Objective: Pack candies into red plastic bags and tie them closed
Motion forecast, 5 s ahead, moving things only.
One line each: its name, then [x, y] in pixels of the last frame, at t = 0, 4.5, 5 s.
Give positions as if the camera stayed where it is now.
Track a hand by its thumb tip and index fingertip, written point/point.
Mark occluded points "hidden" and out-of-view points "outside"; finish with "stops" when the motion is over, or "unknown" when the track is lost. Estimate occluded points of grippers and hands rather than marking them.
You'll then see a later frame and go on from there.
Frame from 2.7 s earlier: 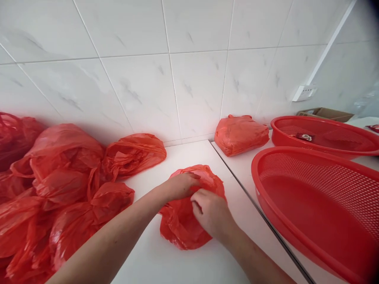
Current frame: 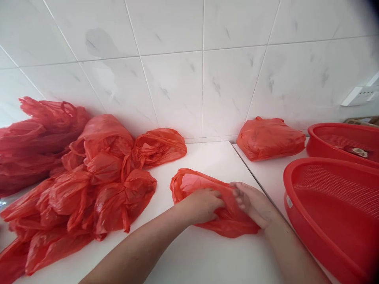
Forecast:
red plastic bag: [213, 205] hidden [219, 212]
right hand: [235, 183]/[232, 186] [271, 173]/[269, 169] outside

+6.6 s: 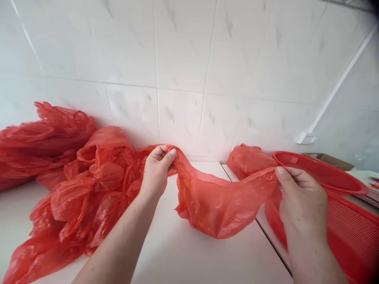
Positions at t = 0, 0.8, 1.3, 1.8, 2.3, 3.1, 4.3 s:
red plastic bag: [218, 204] [206, 197] [211, 195] [211, 199] [218, 203] [215, 211] [49, 233]
small bundle of red plastic bags: [145, 160] [145, 160] [145, 160] [145, 160] [145, 160] [145, 160] [160, 162]
left hand: [177, 151]/[174, 155] [204, 174]/[207, 173] [205, 178]/[209, 181] [206, 178]/[207, 182] [207, 219]/[207, 228] [205, 215]/[215, 196] [152, 165]/[149, 160]
right hand: [275, 169]/[275, 169] [204, 178]/[199, 178] [220, 166]/[212, 176] [216, 178]/[209, 170] [218, 179]/[212, 176] [219, 185]/[217, 183] [218, 185]/[216, 184]

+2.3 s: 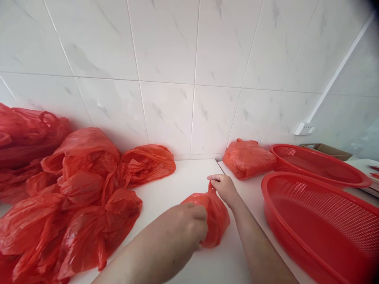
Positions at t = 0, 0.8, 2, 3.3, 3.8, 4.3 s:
red plastic bag: [211, 217] [208, 225] outside stops
red plastic bag: hidden hidden hidden [185, 188] [193, 189] [207, 190]
small bundle of red plastic bags: [147, 164] [147, 164] [150, 165] [158, 176] [150, 159] [163, 168]
left hand: [197, 240]/[197, 255] [198, 227]/[210, 203] [139, 170]/[135, 165] [187, 201]/[192, 193] [165, 182]/[164, 172] [168, 183]/[172, 185]
right hand: [213, 182]/[207, 179] [214, 187]/[213, 184] [214, 187]/[212, 185] [196, 184]/[193, 178] [213, 186]/[213, 185] [228, 178]/[232, 173]

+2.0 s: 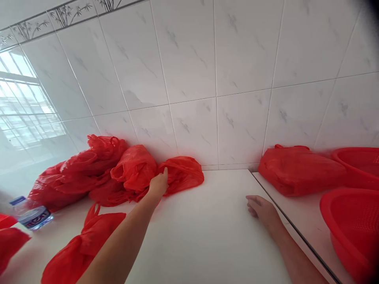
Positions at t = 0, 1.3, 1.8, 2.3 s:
red plastic bag: hidden [215, 199] [224, 202] [241, 205]
small bundle of red plastic bags: [181, 174] [188, 185] [180, 169] [192, 178]
left hand: [171, 179]/[169, 174] [218, 213]/[223, 205] [195, 191]/[193, 181] [197, 193]/[201, 195]
right hand: [249, 201]/[246, 199] [227, 196]/[223, 189] [248, 200]/[247, 198] [266, 192]/[271, 187]

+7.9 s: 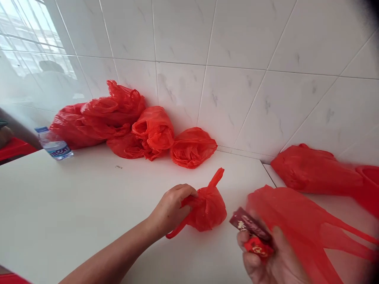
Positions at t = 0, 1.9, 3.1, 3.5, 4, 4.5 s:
red plastic bag: [204, 208] [196, 205] [224, 217] [236, 233] [250, 243] [251, 243]
handful of wrapped candies: [253, 233] [235, 217] [213, 207] hidden hidden hidden
left hand: [182, 206]/[195, 203] [188, 173]/[189, 176] [183, 234]/[182, 236] [230, 170]/[227, 170] [276, 253]/[258, 176] [256, 188]/[262, 203]
right hand: [258, 223]/[245, 219] [226, 215]/[217, 204] unknown

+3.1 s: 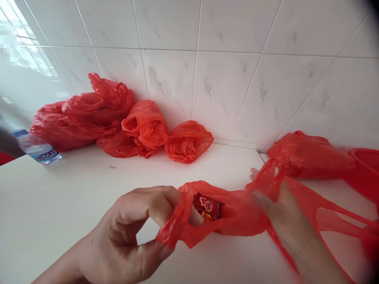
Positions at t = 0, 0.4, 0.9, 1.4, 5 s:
red plastic bag: [222, 211] [234, 230] [249, 238] [249, 239] [100, 197]
red plastic bag: [320, 221] [320, 221] [320, 221] [320, 221] [251, 240]
left hand: [175, 240]/[173, 246] [225, 165]/[221, 166] [276, 251]/[255, 169] [253, 181]/[260, 195] [214, 221]/[225, 217]

